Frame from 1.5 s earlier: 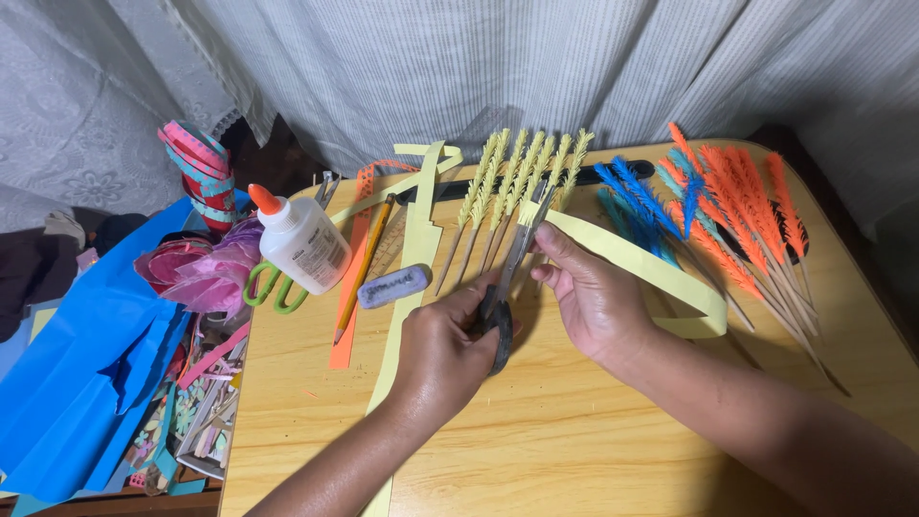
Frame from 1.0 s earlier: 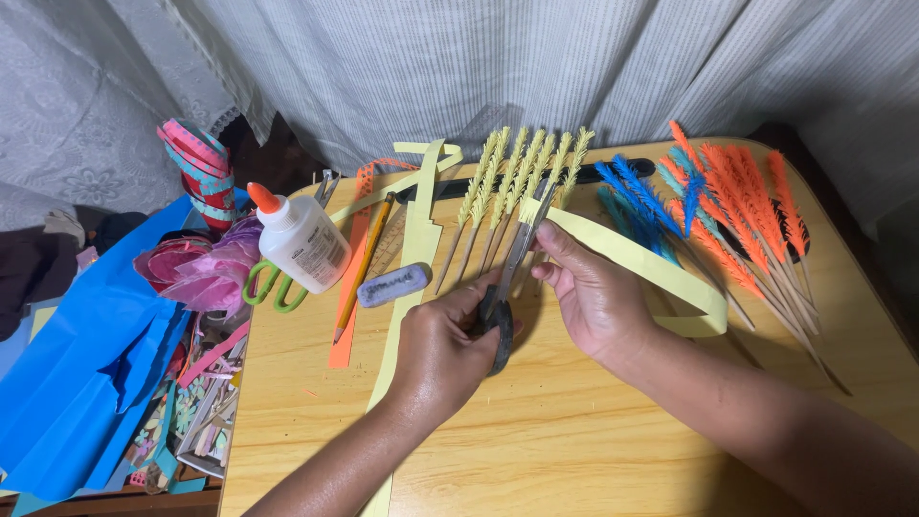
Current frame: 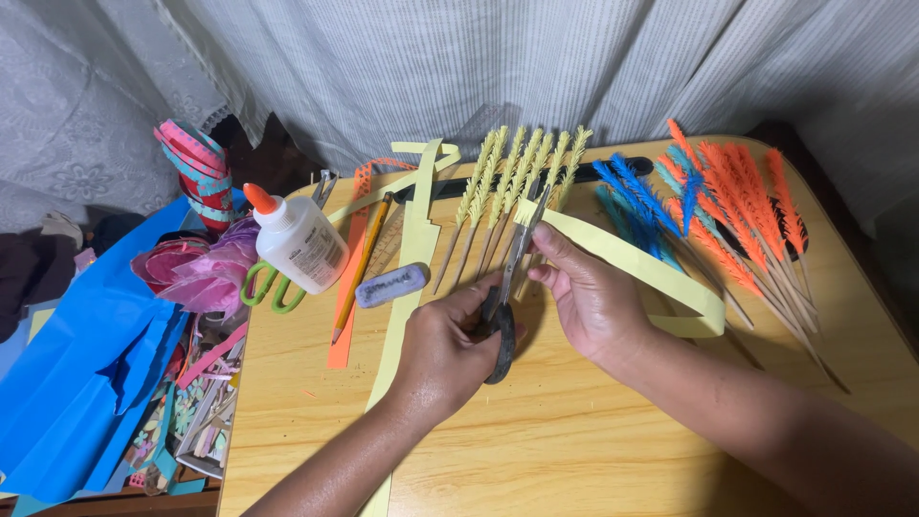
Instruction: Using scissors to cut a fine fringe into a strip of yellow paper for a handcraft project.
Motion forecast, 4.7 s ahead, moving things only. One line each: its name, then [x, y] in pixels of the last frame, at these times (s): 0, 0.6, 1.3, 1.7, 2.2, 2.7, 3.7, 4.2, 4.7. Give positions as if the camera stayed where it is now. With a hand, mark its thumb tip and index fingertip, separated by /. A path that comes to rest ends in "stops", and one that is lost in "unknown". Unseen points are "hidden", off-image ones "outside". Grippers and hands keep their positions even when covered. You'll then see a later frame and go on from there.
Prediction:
curled yellow paper strip with fringed end: [653, 269] [652, 267] [652, 265] [653, 263] [653, 259] [651, 250] stops
right hand: [538, 234]/[534, 232] [540, 228]/[536, 227] [538, 231]/[536, 230] [539, 230]/[537, 229] [539, 230]/[538, 225] [537, 226]/[561, 174] [548, 215]/[559, 195] stops

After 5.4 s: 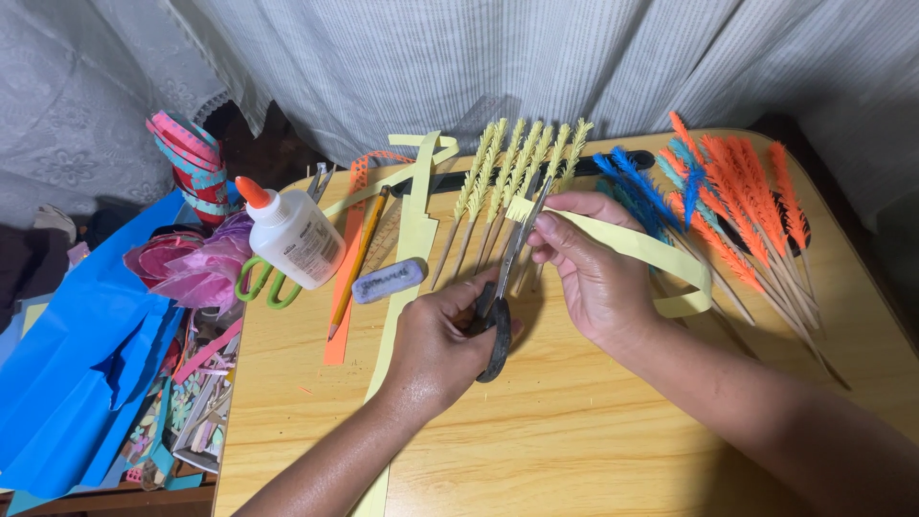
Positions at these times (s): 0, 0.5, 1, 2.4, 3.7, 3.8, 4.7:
left hand: [524, 317]/[504, 274] [514, 308]/[499, 263] [517, 313]/[504, 267] [503, 316]/[493, 269] [496, 315]/[491, 261] [511, 312]/[503, 262] [510, 316]/[500, 267]

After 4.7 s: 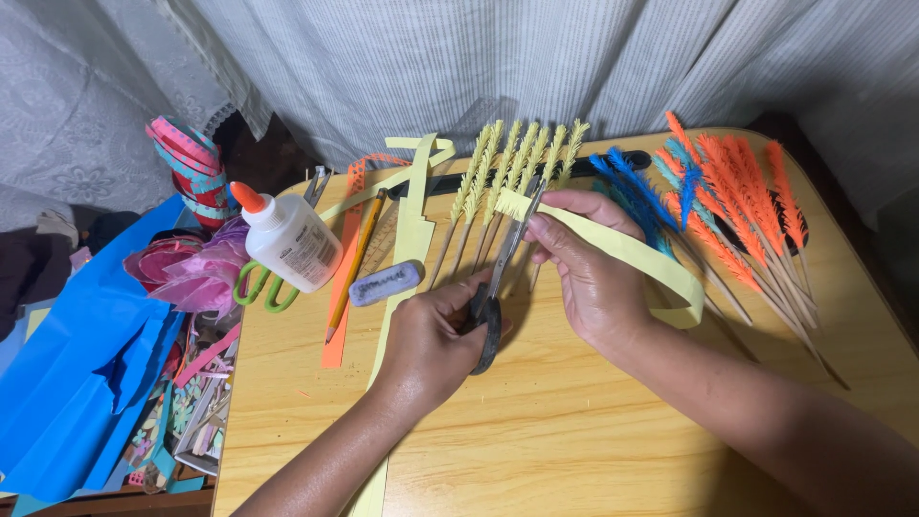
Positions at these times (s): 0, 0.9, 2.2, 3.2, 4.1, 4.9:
left hand: [504, 318]/[494, 270] [489, 315]/[484, 264] [501, 320]/[493, 268] [483, 319]/[482, 263] stops

